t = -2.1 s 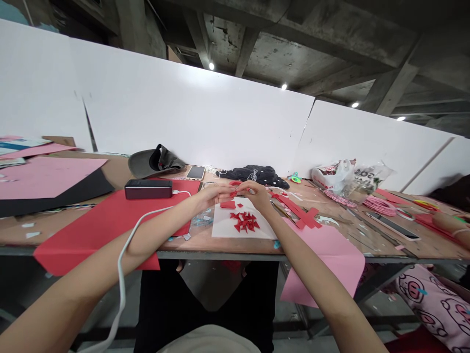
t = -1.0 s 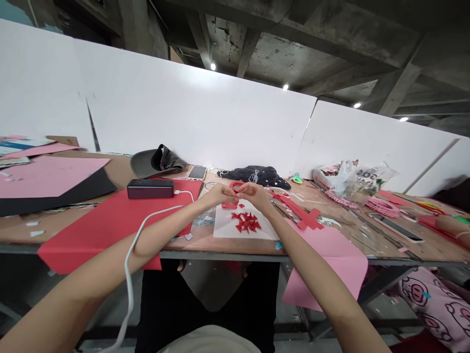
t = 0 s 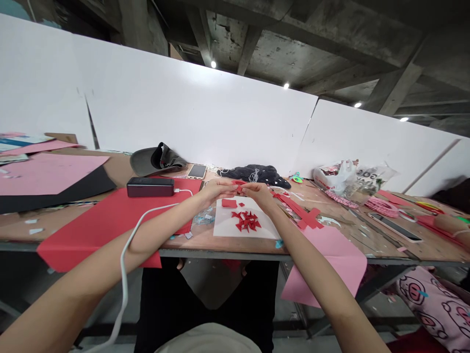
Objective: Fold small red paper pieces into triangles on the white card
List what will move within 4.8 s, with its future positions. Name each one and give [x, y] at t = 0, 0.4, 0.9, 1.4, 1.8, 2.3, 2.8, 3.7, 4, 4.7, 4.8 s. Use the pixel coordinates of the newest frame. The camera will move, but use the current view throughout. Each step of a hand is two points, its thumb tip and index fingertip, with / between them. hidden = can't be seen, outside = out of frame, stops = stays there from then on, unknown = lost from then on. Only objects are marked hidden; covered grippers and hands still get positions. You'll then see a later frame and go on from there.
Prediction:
left hand: [239, 188]/[240, 188] [240, 189]/[242, 188] [239, 189]/[241, 189] [239, 190]/[240, 191] [235, 185]/[238, 186] [239, 191]/[241, 191] [239, 187]/[238, 192] [241, 198]/[242, 196] stops
right hand: [242, 190]/[240, 188] [242, 190]/[241, 190] [244, 188]/[241, 190] [242, 190]/[239, 190] [246, 191]/[235, 191] [241, 189]/[243, 198] [241, 191]/[239, 186] [240, 194]/[239, 189] stops

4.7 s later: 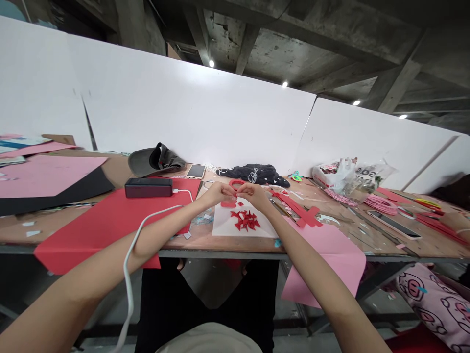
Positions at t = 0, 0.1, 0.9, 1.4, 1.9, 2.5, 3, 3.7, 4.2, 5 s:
small red folded paper piece: [236, 192] [237, 192] [237, 189] [237, 190] [236, 195] [244, 208] stops
small red paper square: hidden hidden hidden hidden hidden [228, 202] [237, 190] stops
left hand: [238, 200]/[238, 197] [238, 199]/[239, 193] [237, 186]/[240, 189] [238, 188]/[238, 193] [235, 192]/[235, 196] [225, 203]/[227, 206] [237, 188]/[235, 193] [238, 191]/[238, 192] stops
right hand: [238, 195]/[238, 195] [239, 193]/[239, 192] [239, 190]/[240, 189] [238, 194]/[239, 190] [235, 195]/[238, 199] [250, 179]/[249, 192] [239, 193]/[239, 191] [238, 192]/[239, 192] [237, 194]/[238, 195] [240, 192]/[237, 192]

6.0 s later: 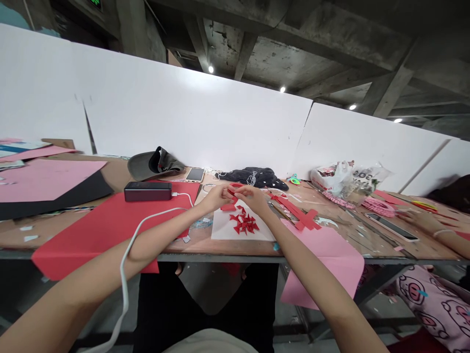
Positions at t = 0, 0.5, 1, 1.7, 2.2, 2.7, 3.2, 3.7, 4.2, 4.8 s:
left hand: [237, 202]/[238, 191] [235, 203]/[239, 190] [237, 199]/[237, 193] [236, 196]/[237, 194] [235, 194]/[235, 197] [236, 192]/[237, 193] [236, 193]/[237, 194] [237, 196]/[236, 200] [235, 193]/[236, 194] [234, 192]/[235, 192]

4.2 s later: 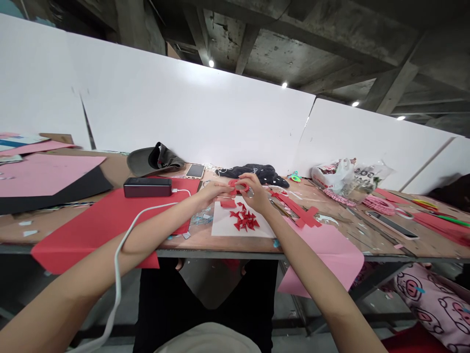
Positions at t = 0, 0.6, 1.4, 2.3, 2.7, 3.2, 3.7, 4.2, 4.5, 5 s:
right hand: [243, 190]/[236, 185] [239, 192]/[237, 195] [242, 186]/[242, 187] [242, 187]/[242, 184] [243, 187]/[238, 182] [243, 186]/[239, 187] [240, 191]/[239, 190] [238, 191]/[238, 187] [239, 190]/[237, 190] [238, 194]/[240, 190]

